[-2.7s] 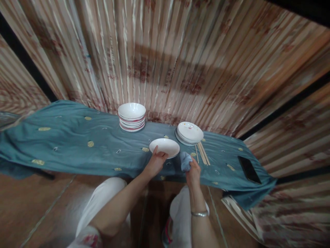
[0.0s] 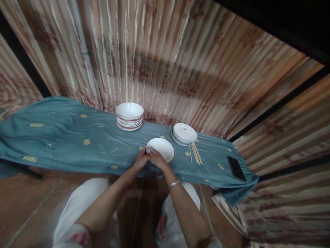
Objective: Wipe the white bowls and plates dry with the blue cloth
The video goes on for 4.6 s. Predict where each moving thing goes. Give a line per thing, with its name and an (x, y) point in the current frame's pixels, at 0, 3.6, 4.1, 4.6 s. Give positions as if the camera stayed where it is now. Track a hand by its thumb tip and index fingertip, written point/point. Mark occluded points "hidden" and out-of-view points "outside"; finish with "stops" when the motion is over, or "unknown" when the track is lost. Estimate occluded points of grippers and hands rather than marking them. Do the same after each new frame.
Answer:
shallow white plate: (160, 150) (170, 150) (188, 132) (185, 132)
light blue cloth: (149, 151) (166, 172) (188, 147) (186, 144)
left hand: (148, 157)/(151, 148) (157, 153)/(158, 144) (165, 150)/(162, 144) (162, 149)/(160, 144)
right hand: (149, 153)/(145, 148) (168, 163)/(167, 167) (190, 138)/(189, 142) (187, 135)/(187, 139)

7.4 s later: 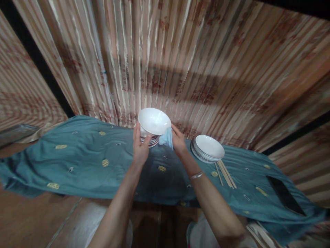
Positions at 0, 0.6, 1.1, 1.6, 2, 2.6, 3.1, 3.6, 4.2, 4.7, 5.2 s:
light blue cloth: (166, 138) (189, 180) (200, 166) (179, 167) (176, 167) (170, 154) (182, 153) (184, 158) (169, 154) (172, 173) (179, 170)
white bowl with patterned outside: (154, 122) (180, 164) (181, 167) (179, 167) (180, 167) stops
left hand: (148, 133)/(137, 121) (172, 170)/(166, 166) (172, 173)/(167, 167) (172, 172)/(168, 167) (172, 173)/(167, 162) (172, 172)/(167, 160) (173, 172)/(168, 160) (173, 172)/(167, 160) (172, 172)/(167, 160) (173, 173)/(171, 162) (173, 172)/(168, 160)
right hand: (168, 129)/(167, 124) (193, 170)/(189, 165) (203, 164)/(203, 155) (182, 163)/(178, 157) (178, 175)/(171, 171) (169, 165)/(165, 154) (181, 161)/(178, 152) (184, 165)/(180, 160) (168, 163)/(164, 156) (171, 171)/(171, 177) (180, 170)/(180, 172)

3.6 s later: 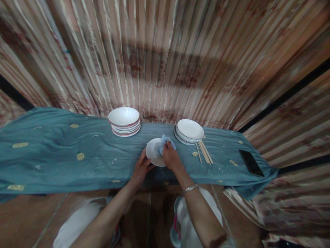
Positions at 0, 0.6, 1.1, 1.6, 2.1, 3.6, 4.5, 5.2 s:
light blue cloth: (166, 143) (150, 142) (153, 159) (160, 156) (156, 151) (170, 150) (162, 141) (150, 142)
right hand: (165, 150)/(162, 146) (149, 150)/(145, 144) (151, 157)/(152, 163) (161, 155)/(162, 157) (155, 154)/(151, 151) (173, 154)/(169, 152) (167, 142)/(163, 140) (153, 146)/(149, 140)

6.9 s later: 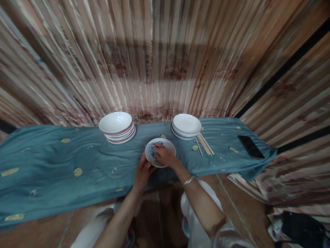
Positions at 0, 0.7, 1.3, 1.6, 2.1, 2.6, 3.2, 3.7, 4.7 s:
light blue cloth: (154, 150) (154, 161) (178, 159) (184, 152) (179, 151) (179, 143) (172, 145) (163, 141) (159, 147)
left hand: (152, 160)/(148, 149) (152, 161)/(148, 150) (151, 158)/(142, 150) (156, 159)/(148, 147) (166, 164)/(170, 161) (161, 152)/(160, 153) (163, 153)/(159, 152) (159, 153)/(156, 151) (154, 152)/(152, 152)
right hand: (156, 154)/(151, 151) (156, 165)/(153, 165) (178, 159)/(175, 156) (182, 152)/(181, 150) (177, 149)/(176, 150) (180, 140)/(179, 145) (172, 148)/(167, 143) (165, 150)/(162, 139) (158, 153)/(153, 143)

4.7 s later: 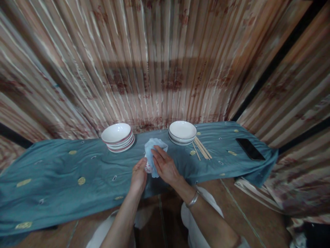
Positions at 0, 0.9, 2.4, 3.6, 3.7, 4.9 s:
light blue cloth: (155, 153) (151, 155) (155, 156) (151, 157) (147, 160) (148, 153)
white bowl with patterned outside: (153, 158) (151, 158) (146, 160) (143, 160) (143, 161) (147, 162)
left hand: (149, 158)/(149, 158) (145, 157)/(145, 158) (137, 160)/(140, 154) (133, 160)/(138, 154) (132, 161)/(139, 155) (136, 157)/(144, 153)
right hand: (154, 159)/(149, 149) (148, 151)/(146, 143) (158, 151)/(155, 147) (150, 175)/(144, 162) (148, 176)/(139, 166) (143, 162)/(140, 151)

